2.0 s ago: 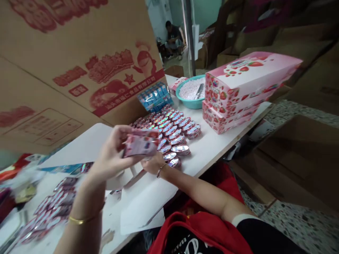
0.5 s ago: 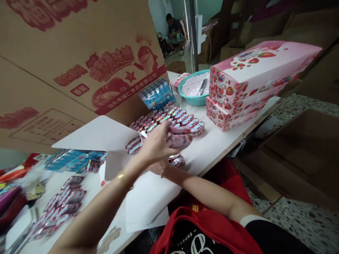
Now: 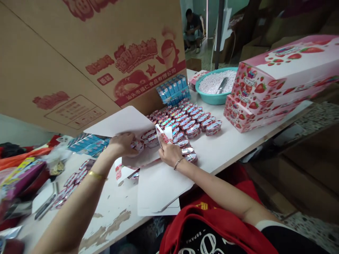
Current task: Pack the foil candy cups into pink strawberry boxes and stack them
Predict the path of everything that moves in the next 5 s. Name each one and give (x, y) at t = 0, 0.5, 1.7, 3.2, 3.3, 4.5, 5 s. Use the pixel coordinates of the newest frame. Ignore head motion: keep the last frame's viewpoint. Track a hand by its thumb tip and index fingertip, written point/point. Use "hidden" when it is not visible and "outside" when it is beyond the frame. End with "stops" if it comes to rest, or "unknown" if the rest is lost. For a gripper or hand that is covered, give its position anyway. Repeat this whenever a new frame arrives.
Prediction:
handful of foil candy cups: (188, 154) (188, 154) (137, 153) hidden hidden (128, 157) (128, 157)
handful of foil candy cups: hidden hidden (181, 147) (145, 147) (150, 149) stops
left hand: (137, 151)/(134, 141) (180, 151)/(174, 142) (137, 158)/(136, 145) (147, 155)/(143, 138) (150, 157)/(149, 140) (119, 144)/(128, 137) (129, 145)/(127, 140)
right hand: (160, 147)/(160, 134) (198, 133)/(193, 128) (156, 158)/(154, 154) (157, 160)/(162, 136) (158, 162)/(163, 138) (147, 150)/(153, 128) (149, 155)/(148, 135)

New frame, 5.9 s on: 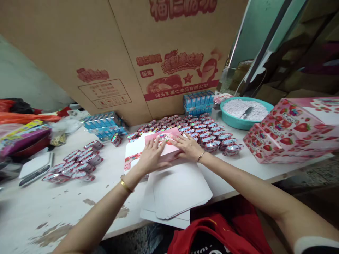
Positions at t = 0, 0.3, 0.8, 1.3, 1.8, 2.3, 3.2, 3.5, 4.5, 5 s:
pink strawberry box: (164, 145) (167, 145) (166, 145) (162, 145) (163, 145) (163, 144) (163, 144) (165, 143) (163, 134) outside
left hand: (169, 162)/(165, 140) (165, 148)/(162, 136) (167, 150)/(161, 137) (161, 146)/(157, 138) (162, 159)/(161, 147) (159, 157)/(158, 144) (158, 159)/(159, 146) (169, 153)/(166, 138) unknown
right hand: (175, 156)/(168, 142) (184, 152)/(188, 129) (186, 153)/(182, 132) (181, 151)/(179, 134) (183, 152)/(177, 140) (180, 150)/(175, 138) (180, 149)/(176, 137) (183, 149)/(180, 134) (185, 134)/(195, 118) outside

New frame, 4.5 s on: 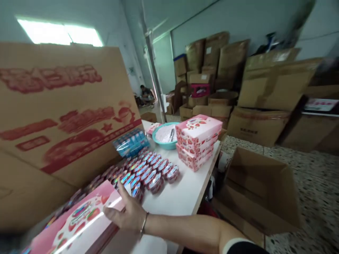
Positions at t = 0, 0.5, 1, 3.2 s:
pink strawberry box: (79, 224) (200, 108) (199, 122) (199, 122)
right hand: (94, 220)/(117, 178) (216, 94)/(226, 82) (158, 182)/(152, 170) outside/(87, 247)

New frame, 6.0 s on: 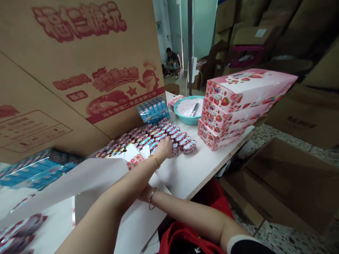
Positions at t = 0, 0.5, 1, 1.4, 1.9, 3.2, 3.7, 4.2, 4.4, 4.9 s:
pink strawberry box: hidden hidden (110, 193) (205, 173) (220, 176) (203, 164) (202, 163) (201, 160) (203, 161) (205, 159)
handful of foil candy cups: (173, 148) (178, 146) (124, 181) (219, 177) (216, 152) stops
handful of foil candy cups: (188, 146) (188, 146) (188, 146) (186, 141) (183, 136) (214, 176) stops
handful of foil candy cups: hidden hidden hidden hidden hidden hidden (168, 136) (196, 147) (205, 150) (205, 149)
left hand: (176, 154)/(171, 144) (176, 156)/(171, 142) (131, 185)/(122, 168) (213, 179)/(209, 164) (191, 148)/(187, 139) (177, 146)/(179, 145) (172, 143)/(168, 136) (181, 160)/(176, 143) (192, 163)/(194, 147) (192, 155)/(195, 144)

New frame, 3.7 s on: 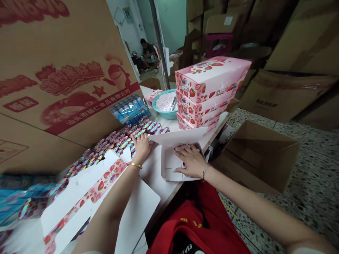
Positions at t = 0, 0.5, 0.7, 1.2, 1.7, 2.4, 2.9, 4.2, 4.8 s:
pink strawberry box: (182, 158) (181, 155) (183, 155) (184, 153) (181, 154) (178, 150) (177, 150) (171, 154) (175, 156)
handful of foil candy cups: (142, 137) (154, 150) (167, 150) (172, 147) (168, 148) (168, 148) (168, 148) (168, 148) hidden
handful of foil candy cups: hidden hidden hidden hidden (153, 129) (170, 160) (175, 162) (167, 167) hidden
left hand: (153, 142)/(148, 136) (158, 160)/(152, 143) (172, 159)/(172, 143) (172, 152)/(173, 140) (167, 135)/(163, 129) (173, 170)/(171, 149) (178, 171)/(176, 150) (158, 149)/(157, 145) (156, 152)/(162, 149)
right hand: (174, 169)/(175, 152) (176, 150)/(177, 150) (181, 149)/(182, 147) (184, 149)/(185, 147) (189, 162)/(199, 145) (180, 169)/(181, 160) (184, 169)/(183, 157) (176, 169)/(182, 143) (192, 139)/(186, 131)

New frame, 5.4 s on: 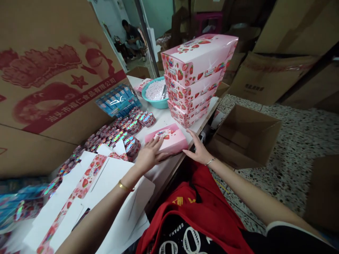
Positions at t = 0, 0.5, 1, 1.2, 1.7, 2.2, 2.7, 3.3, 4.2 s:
pink strawberry box: (166, 140) (166, 141) (165, 142) (166, 143) (166, 141) (165, 140) (165, 140) (164, 140) (152, 140)
left hand: (168, 154)/(164, 138) (162, 150)/(158, 137) (166, 154)/(159, 138) (168, 153)/(162, 138) (167, 150)/(163, 138) (158, 157)/(162, 142) (159, 150)/(160, 140) (158, 156)/(160, 143) (130, 148)/(134, 146)
right hand: (183, 149)/(185, 130) (186, 151)/(188, 129) (186, 151)/(180, 135) (186, 150)/(180, 135) (178, 150)/(180, 134) (178, 150)/(179, 136) (179, 148)/(181, 135) (179, 151)/(178, 140) (174, 138)/(184, 113)

